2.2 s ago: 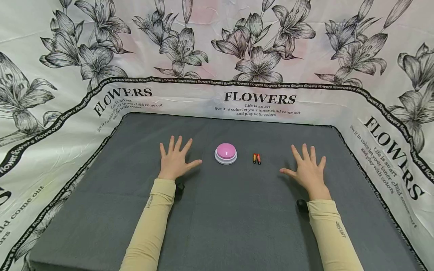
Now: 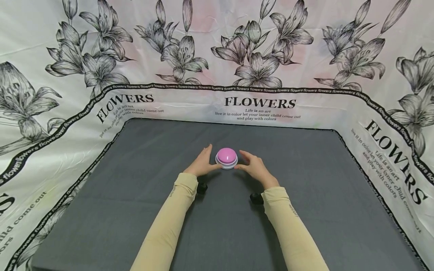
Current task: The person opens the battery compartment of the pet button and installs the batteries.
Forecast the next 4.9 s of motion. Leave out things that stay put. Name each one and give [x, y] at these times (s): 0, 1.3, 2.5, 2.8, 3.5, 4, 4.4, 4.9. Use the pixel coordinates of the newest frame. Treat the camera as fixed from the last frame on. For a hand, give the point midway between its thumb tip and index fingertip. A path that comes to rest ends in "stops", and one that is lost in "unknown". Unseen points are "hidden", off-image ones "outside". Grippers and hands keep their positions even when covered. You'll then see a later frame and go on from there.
white battery cover: hidden hidden hidden [225, 159] [228, 163] [230, 164] [230, 166] [229, 168]
left hand: [220, 155] [225, 158] [222, 151] [223, 145] [227, 155] [230, 162] stops

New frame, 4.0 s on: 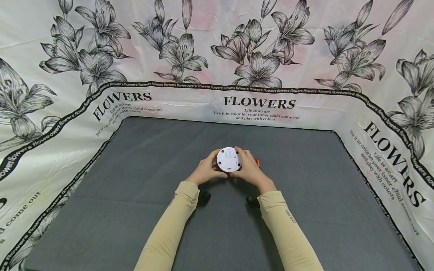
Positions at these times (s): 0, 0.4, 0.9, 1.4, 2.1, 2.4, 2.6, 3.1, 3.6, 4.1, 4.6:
right hand: [235, 160] [235, 163] [234, 165] [234, 166] [231, 171] stops

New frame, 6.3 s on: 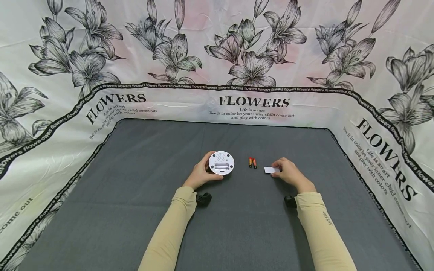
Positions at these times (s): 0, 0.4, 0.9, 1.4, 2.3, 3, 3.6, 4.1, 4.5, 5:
orange and black battery: [255, 163] [255, 163] [255, 163] [254, 163] [255, 161] [231, 159] [220, 166] stops
right hand: [275, 170] [274, 171] [259, 166] [257, 166] [260, 163] [238, 160] [229, 165] [230, 163] [232, 159] [233, 163]

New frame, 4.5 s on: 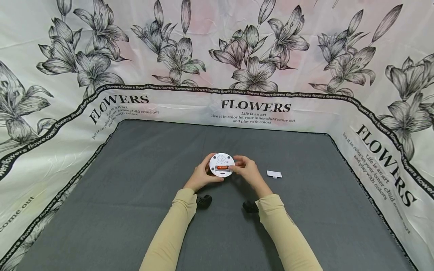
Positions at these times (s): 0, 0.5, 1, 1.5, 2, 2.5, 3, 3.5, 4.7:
right hand: [234, 162] [235, 166] [234, 167] [232, 164] [224, 170] [224, 170] [227, 167] [248, 161] [250, 165]

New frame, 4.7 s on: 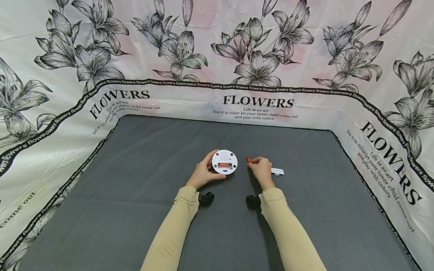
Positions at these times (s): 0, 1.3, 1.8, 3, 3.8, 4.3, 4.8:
orange and black battery: [249, 160] [233, 155] [231, 156] [223, 165] stops
right hand: [252, 162] [234, 158] [231, 156] [224, 168] [221, 167] [222, 168] [224, 169]

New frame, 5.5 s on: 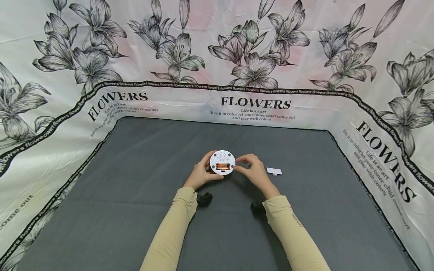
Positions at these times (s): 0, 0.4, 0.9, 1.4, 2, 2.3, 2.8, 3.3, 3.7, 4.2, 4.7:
white battery cover: [274, 171] [274, 171] [274, 171] [275, 170] [257, 164] [240, 163] [225, 166] [222, 167] stops
right hand: [238, 164] [264, 165] [276, 169] [276, 172] [259, 166] [242, 166] [228, 168] stops

